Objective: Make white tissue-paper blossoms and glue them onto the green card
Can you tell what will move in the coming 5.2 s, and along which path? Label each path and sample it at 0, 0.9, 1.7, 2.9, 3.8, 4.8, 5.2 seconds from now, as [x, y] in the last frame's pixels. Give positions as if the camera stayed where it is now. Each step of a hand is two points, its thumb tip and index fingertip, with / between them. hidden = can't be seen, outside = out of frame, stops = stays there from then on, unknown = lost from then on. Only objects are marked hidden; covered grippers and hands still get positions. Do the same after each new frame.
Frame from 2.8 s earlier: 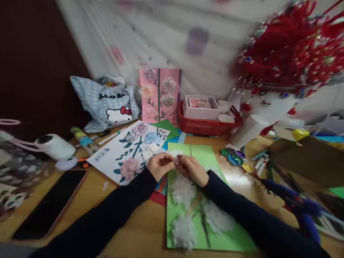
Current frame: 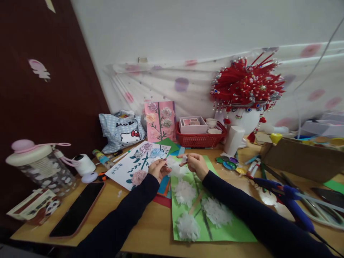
small white tissue-paper petals: [173, 162] [179, 164] [178, 166] [179, 167] [179, 166] [173, 163] [174, 164]
left hand: [167, 161]/[164, 163] [180, 165]/[176, 165] [178, 165]/[178, 167] [179, 166]/[179, 168] [179, 166]/[178, 167] [167, 160]/[164, 161] unknown
right hand: [187, 161]/[190, 164] [180, 163]/[181, 169] [180, 165]/[184, 170] [181, 165]/[182, 171] [182, 167]/[184, 172] [186, 165]/[184, 168] [182, 161]/[180, 166]

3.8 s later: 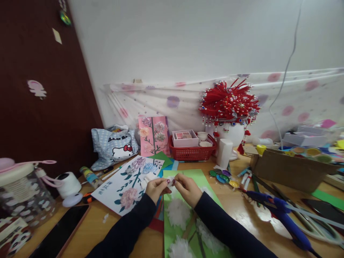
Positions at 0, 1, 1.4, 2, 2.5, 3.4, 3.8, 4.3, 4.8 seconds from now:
small white tissue-paper petals: [171, 181] [165, 178] [166, 180] [165, 183] [167, 183] [165, 176] [168, 181] stops
left hand: [170, 181]/[171, 183] [159, 175]/[156, 176] unknown
right hand: [174, 183]/[176, 187] [179, 180]/[176, 183] [174, 175]/[173, 182] [181, 168]/[177, 178] [180, 168]/[176, 178] [175, 173]/[179, 179] [170, 180]/[173, 186] [173, 180]/[173, 185] [173, 181]/[171, 184]

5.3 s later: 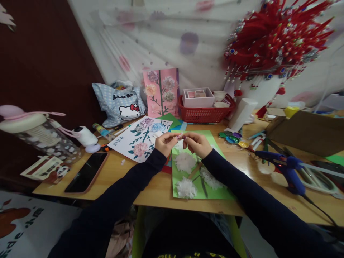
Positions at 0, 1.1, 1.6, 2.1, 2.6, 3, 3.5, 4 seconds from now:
small white tissue-paper petals: [181, 136] [180, 136] [175, 139] [174, 139] [187, 141] [183, 140] [174, 135] [181, 139]
left hand: [179, 137]/[180, 135] [177, 136]/[177, 135] [165, 132]/[163, 133] [165, 138]/[163, 131] [186, 145]/[186, 142] [180, 142]/[180, 141] [174, 136]/[170, 137] [177, 139]/[175, 138]
right hand: [184, 138]/[180, 140] [184, 139]/[181, 141] [186, 141]/[182, 144] [188, 129]/[182, 136] [199, 122]/[186, 129] [183, 141]/[182, 132] [191, 142]/[192, 135] [183, 136]/[186, 138]

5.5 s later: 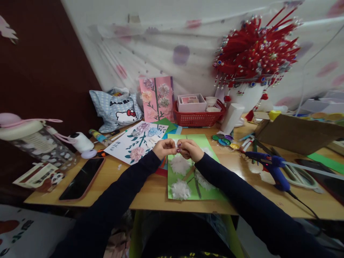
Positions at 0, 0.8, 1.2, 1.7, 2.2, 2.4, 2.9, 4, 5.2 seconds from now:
left hand: [180, 153]/[173, 149] [175, 143]/[174, 147] [175, 143]/[172, 145] [177, 142]/[175, 145] [176, 143]/[175, 146] [175, 141]/[175, 146] [174, 138]/[174, 141] stops
right hand: [179, 147]/[181, 148] [178, 145]/[179, 148] [177, 146]/[178, 148] [178, 146]/[179, 148] [176, 144]/[180, 147] [176, 144]/[179, 147] [178, 140]/[177, 144] stops

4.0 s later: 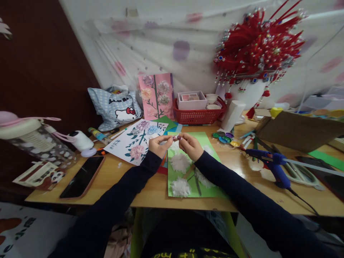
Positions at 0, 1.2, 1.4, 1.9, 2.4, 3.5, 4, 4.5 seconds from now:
left hand: [173, 138]/[174, 137] [173, 138]/[173, 137] [172, 138]/[172, 137] [166, 133]/[165, 134] unknown

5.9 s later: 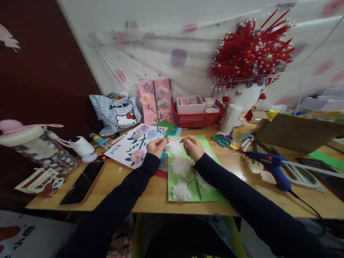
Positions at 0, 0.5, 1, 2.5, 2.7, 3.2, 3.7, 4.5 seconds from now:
left hand: [168, 139]/[168, 141] [168, 139]/[167, 141] [165, 138]/[165, 141] [173, 143]/[176, 143] stops
right hand: [183, 140]/[183, 142] [184, 141]/[184, 141] [185, 140]/[185, 141] [178, 142]/[176, 146] stops

